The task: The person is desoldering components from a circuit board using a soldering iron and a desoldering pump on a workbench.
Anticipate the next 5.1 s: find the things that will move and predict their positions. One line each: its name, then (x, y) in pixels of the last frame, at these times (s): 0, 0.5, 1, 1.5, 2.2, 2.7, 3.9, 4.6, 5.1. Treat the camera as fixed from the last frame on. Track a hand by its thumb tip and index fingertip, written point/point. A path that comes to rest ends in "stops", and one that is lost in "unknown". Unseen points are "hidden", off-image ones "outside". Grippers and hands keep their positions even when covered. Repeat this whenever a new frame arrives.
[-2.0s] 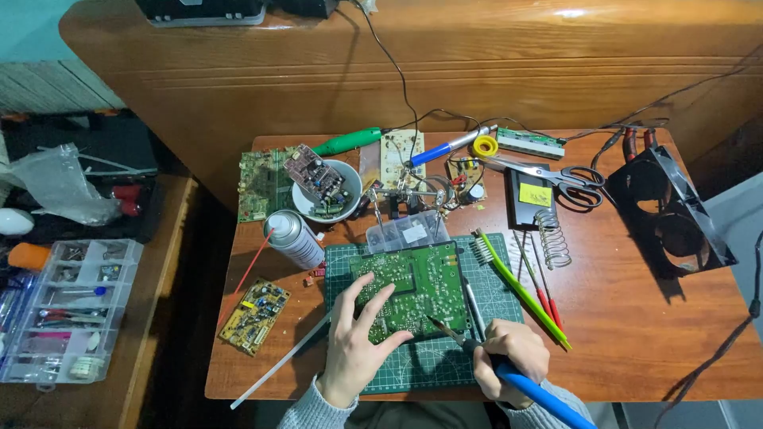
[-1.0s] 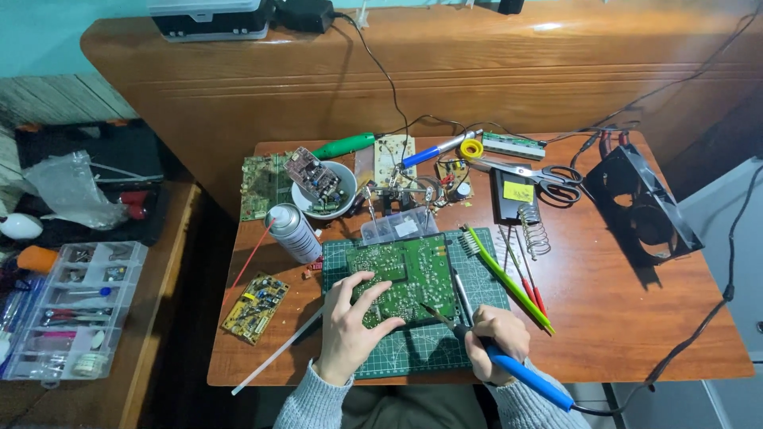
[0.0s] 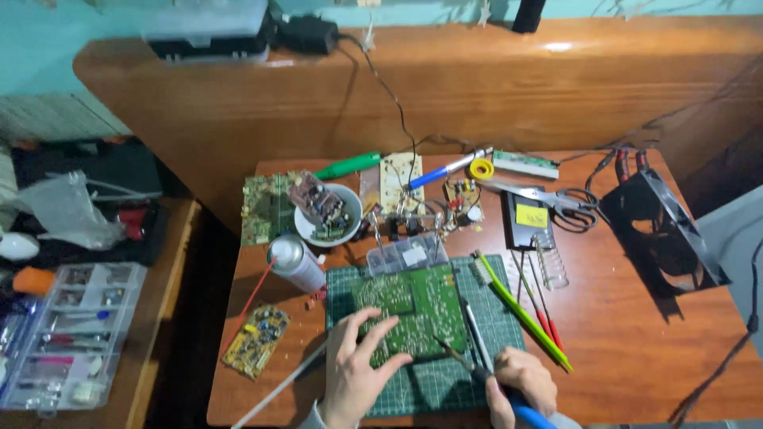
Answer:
blue-handled soldering iron: (513, 402) (509, 386) (508, 400) (515, 410) (512, 402) (506, 406) (498, 400) (501, 400) (505, 405)
left hand: (409, 354)/(394, 319) (407, 346)/(394, 311) (406, 344)/(397, 304) (405, 362)/(393, 321) (391, 352)/(398, 323) (387, 348)/(399, 327) (388, 348)/(400, 328) (389, 348)/(401, 332) (391, 351)/(402, 336)
right hand: (489, 379)/(495, 387) (484, 362)/(488, 372) (478, 374)/(486, 386) (491, 387)/(496, 397) (481, 374)/(489, 387) (475, 380)/(483, 389) (469, 375)/(475, 383) (473, 376)/(477, 384) (474, 380)/(483, 389)

